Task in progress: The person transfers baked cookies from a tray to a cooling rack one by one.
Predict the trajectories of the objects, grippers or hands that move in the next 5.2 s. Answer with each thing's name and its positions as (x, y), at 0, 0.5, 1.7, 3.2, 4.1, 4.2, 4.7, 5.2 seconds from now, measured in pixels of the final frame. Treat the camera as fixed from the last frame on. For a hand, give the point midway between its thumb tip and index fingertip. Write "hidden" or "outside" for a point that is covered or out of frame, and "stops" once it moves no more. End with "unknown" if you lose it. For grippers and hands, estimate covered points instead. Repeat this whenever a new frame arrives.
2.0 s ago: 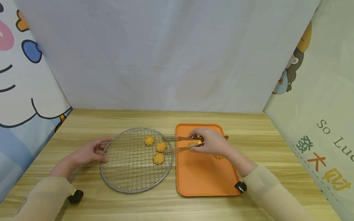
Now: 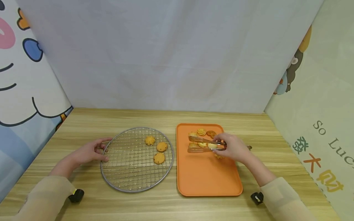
metal tongs: (217, 145) (217, 145) (216, 148) (212, 140) (193, 137) (191, 138) (179, 147) (173, 156)
golden star-shaped cookie: (193, 147) (193, 147) (192, 148) (186, 141) (165, 139) (162, 140) (153, 152) (147, 163)
right hand: (209, 145) (209, 145) (208, 148) (203, 140) (186, 137) (184, 138) (175, 146) (168, 154)

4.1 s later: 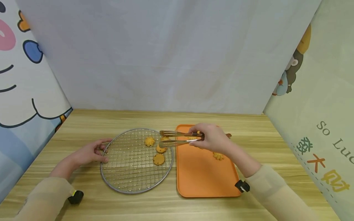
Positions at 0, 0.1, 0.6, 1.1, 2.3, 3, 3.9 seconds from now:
metal tongs: (193, 138) (191, 139) (179, 148) (172, 157) (170, 159) (174, 156) (190, 147)
golden star-shaped cookie: (165, 140) (162, 141) (152, 153) (147, 164) (147, 168) stops
right hand: (186, 138) (184, 139) (174, 147) (168, 155) (166, 158) (170, 154) (184, 146)

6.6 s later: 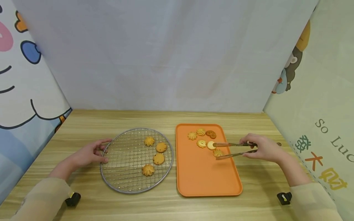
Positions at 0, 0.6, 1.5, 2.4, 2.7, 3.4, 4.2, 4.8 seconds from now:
metal tongs: (245, 149) (245, 149) (244, 149) (241, 147) (239, 144) (232, 133) (216, 126) (197, 124)
golden star-shaped cookie: (218, 153) (218, 153) (218, 153) (214, 152) (212, 150) (204, 142) (187, 136) (170, 135)
right hand: (236, 148) (235, 148) (234, 148) (231, 146) (230, 143) (224, 134) (208, 128) (191, 126)

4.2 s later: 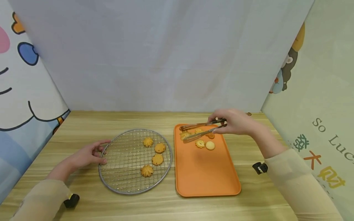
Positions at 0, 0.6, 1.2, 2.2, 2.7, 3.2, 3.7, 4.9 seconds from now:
metal tongs: (214, 126) (196, 124) (181, 126) (168, 138) (166, 143) (166, 143) (168, 141) (195, 130)
golden star-shaped cookie: (185, 136) (168, 135) (155, 136) (145, 148) (144, 154) stops
right hand: (207, 127) (190, 126) (177, 126) (165, 139) (162, 143) (162, 143) (164, 141) (188, 131)

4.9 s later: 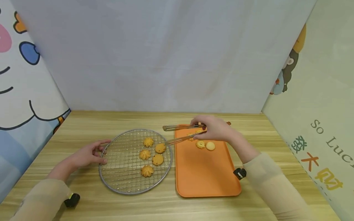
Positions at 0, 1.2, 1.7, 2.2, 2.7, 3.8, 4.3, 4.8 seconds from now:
metal tongs: (196, 130) (230, 135) (236, 140) (236, 144) (236, 145) (236, 145) (236, 143) (232, 137)
pale round cookie: (210, 146) (210, 146) (210, 146) (210, 146) (210, 146) (210, 146) (209, 144) (205, 138)
right hand: (189, 131) (220, 136) (226, 140) (226, 143) (226, 145) (226, 144) (226, 142) (223, 137)

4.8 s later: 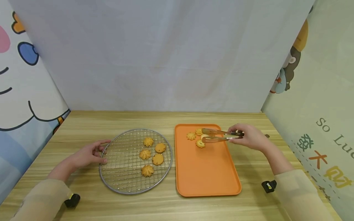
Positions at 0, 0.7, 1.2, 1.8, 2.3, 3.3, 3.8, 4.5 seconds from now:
metal tongs: (233, 136) (224, 126) (209, 120) (191, 121) (176, 123) (154, 146) (151, 154) (151, 155)
pale round cookie: (205, 138) (194, 129) (179, 126) (161, 128) (146, 132) (130, 159) (129, 169) (129, 171)
right hand: (223, 136) (215, 127) (202, 122) (185, 122) (173, 124) (153, 146) (150, 153) (150, 154)

